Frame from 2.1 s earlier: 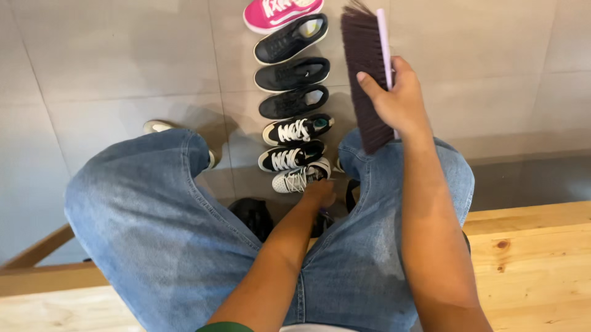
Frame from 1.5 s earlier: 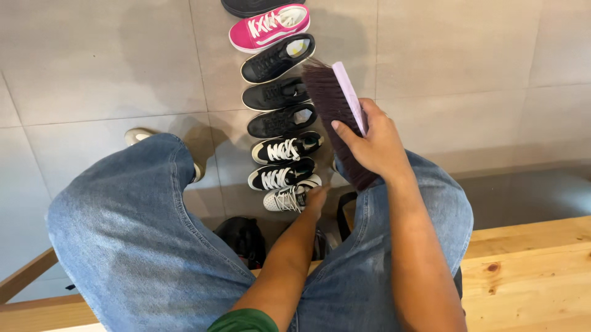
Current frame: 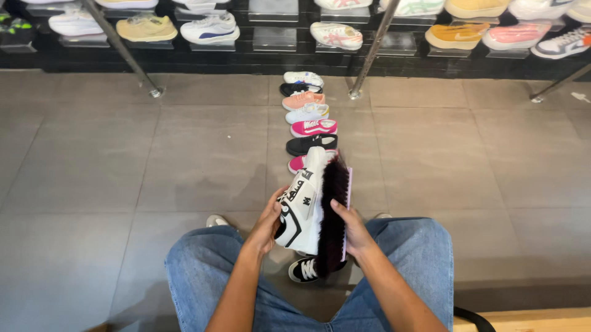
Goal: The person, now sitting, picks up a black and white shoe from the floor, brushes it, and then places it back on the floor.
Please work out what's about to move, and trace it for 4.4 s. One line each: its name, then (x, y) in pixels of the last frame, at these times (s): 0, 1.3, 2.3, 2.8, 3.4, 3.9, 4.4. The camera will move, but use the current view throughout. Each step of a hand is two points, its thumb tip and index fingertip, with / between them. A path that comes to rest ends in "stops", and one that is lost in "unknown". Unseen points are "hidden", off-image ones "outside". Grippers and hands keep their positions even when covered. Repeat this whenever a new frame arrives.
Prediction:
white sneaker with black trim: (301, 203) (307, 181) (296, 165) (303, 181) (304, 179) (292, 164) (293, 158)
lilac brush with dark bristles: (336, 217) (347, 206) (294, 212) (323, 145) (335, 116) (320, 173) (318, 175)
left hand: (280, 204)/(286, 191) (290, 186)/(303, 181) (275, 182)/(292, 182) (281, 181)/(299, 172) (282, 181)/(300, 174) (275, 165)/(290, 157) (279, 160)/(293, 151)
right hand: (330, 205)/(324, 206) (349, 203)/(354, 189) (299, 235)/(302, 203) (327, 156)/(330, 124) (338, 127)/(348, 96) (322, 189)/(327, 160) (318, 200)/(323, 170)

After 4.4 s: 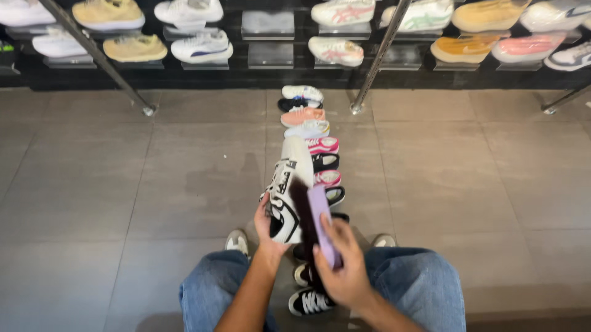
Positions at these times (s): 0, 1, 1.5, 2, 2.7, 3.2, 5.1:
lilac brush with dark bristles: (317, 226) (320, 198) (324, 190) (336, 195) (324, 201) (332, 202) hidden
left hand: (273, 199)/(290, 187) (275, 204)/(288, 195) (264, 205)/(281, 193) (263, 204)/(278, 192) (266, 204)/(283, 192) (263, 202)/(280, 190) (263, 193)/(282, 195)
right hand: (316, 256)/(322, 221) (322, 215)/(333, 188) (327, 202)/(337, 179) (337, 195)/(355, 172) (330, 197)/(344, 168) (335, 197)/(352, 165) unknown

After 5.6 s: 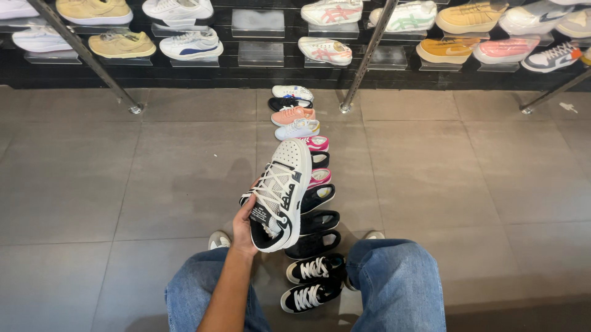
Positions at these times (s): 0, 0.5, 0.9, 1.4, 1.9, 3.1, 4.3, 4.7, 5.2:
white sneaker with black trim: (282, 196) (285, 196) (287, 200) (278, 196) (279, 202) (277, 208) (283, 229) (274, 233) (290, 228)
lilac brush with dark bristles: hidden hidden (340, 184) (325, 204) (310, 202) (310, 209) (338, 173) (366, 171) (330, 187)
left hand: (254, 191)/(268, 189) (259, 201)/(268, 185) (261, 194)/(274, 192) (254, 201)/(271, 191) (259, 201)/(275, 195) (261, 205)/(287, 203) (267, 232)/(279, 216) (254, 237)/(287, 217) (278, 235)/(294, 216)

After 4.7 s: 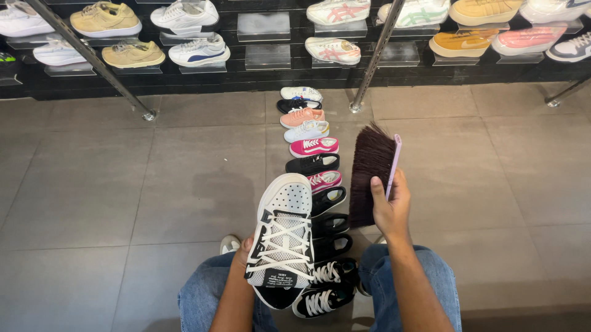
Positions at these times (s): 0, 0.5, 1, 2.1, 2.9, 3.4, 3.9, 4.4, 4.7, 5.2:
white sneaker with black trim: (282, 240) (298, 233) (295, 206) (290, 198) (272, 200) (296, 211) (286, 213) (266, 202) (273, 202) (273, 201)
lilac brush with dark bristles: (375, 175) (337, 193) (329, 193) (318, 187) (297, 202) (329, 185) (312, 200) (298, 218) (305, 204) (324, 200)
left hand: (262, 244)/(295, 222) (286, 241)/(302, 221) (289, 191)/(272, 188) (284, 186)/(282, 185) (265, 189)/(273, 188) (302, 199)/(300, 197) (296, 200)/(293, 193) (261, 180)/(266, 184) (275, 191)/(273, 188) (280, 198)/(270, 184)
right hand: (376, 181)/(377, 179) (339, 201)/(359, 167) (335, 213)/(347, 175) (325, 199)/(330, 165) (307, 222)/(308, 193) (330, 197)/(347, 167) (314, 214)/(326, 181) (302, 244)/(304, 215) (307, 225)/(319, 192) (320, 215)/(337, 193)

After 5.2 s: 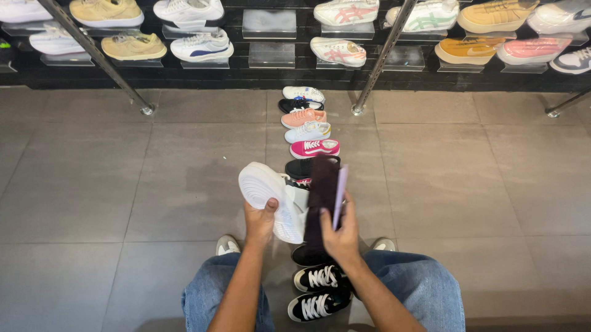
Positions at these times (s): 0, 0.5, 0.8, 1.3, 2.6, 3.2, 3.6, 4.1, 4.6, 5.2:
white sneaker with black trim: (274, 202) (269, 210) (280, 204) (297, 225) (295, 236) (299, 234) (304, 225) (293, 219) (294, 215) (307, 226)
lilac brush with dark bristles: (327, 203) (323, 222) (334, 207) (357, 184) (332, 190) (329, 196) (351, 196) (334, 221) (339, 217) (333, 198)
left hand: (282, 200)/(271, 185) (248, 193)/(269, 186) (258, 179)/(284, 187) (283, 197)/(308, 206) (304, 226)/(304, 207) (313, 228)/(306, 205) (287, 204)/(307, 213) (259, 190)/(296, 187) (284, 195)/(286, 189) (313, 207)/(308, 198)
right hand: (322, 219)/(340, 196) (326, 218)/(310, 224) (329, 205)/(332, 194) (355, 194)/(366, 198) (339, 200)/(351, 210) (332, 209)/(352, 208) (356, 180)/(344, 197) (336, 196)/(318, 209) (339, 197)/(321, 211) (334, 199)/(344, 168)

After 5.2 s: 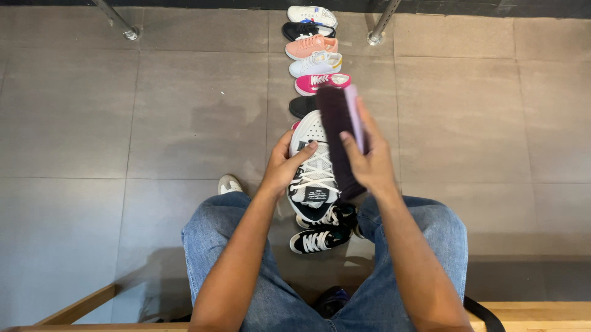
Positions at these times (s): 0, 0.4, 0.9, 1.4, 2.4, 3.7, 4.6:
white sneaker with black trim: (312, 168) (314, 169) (312, 163) (314, 163) (284, 161) (298, 153) (258, 131)
lilac brush with dark bristles: (343, 138) (345, 129) (368, 122) (353, 124) (316, 137) (336, 141) (345, 132)
left hand: (319, 149)/(314, 137) (326, 154)/(317, 140) (322, 154)/(312, 138) (328, 160)/(317, 137) (316, 164)/(302, 145) (288, 142)/(283, 128) (229, 130)/(219, 140)
right hand: (344, 139)/(359, 103) (349, 141)/(362, 108) (367, 131)/(389, 97) (357, 139)/(373, 109) (329, 161)/(331, 133) (336, 146)/(341, 126) (348, 139)/(364, 118)

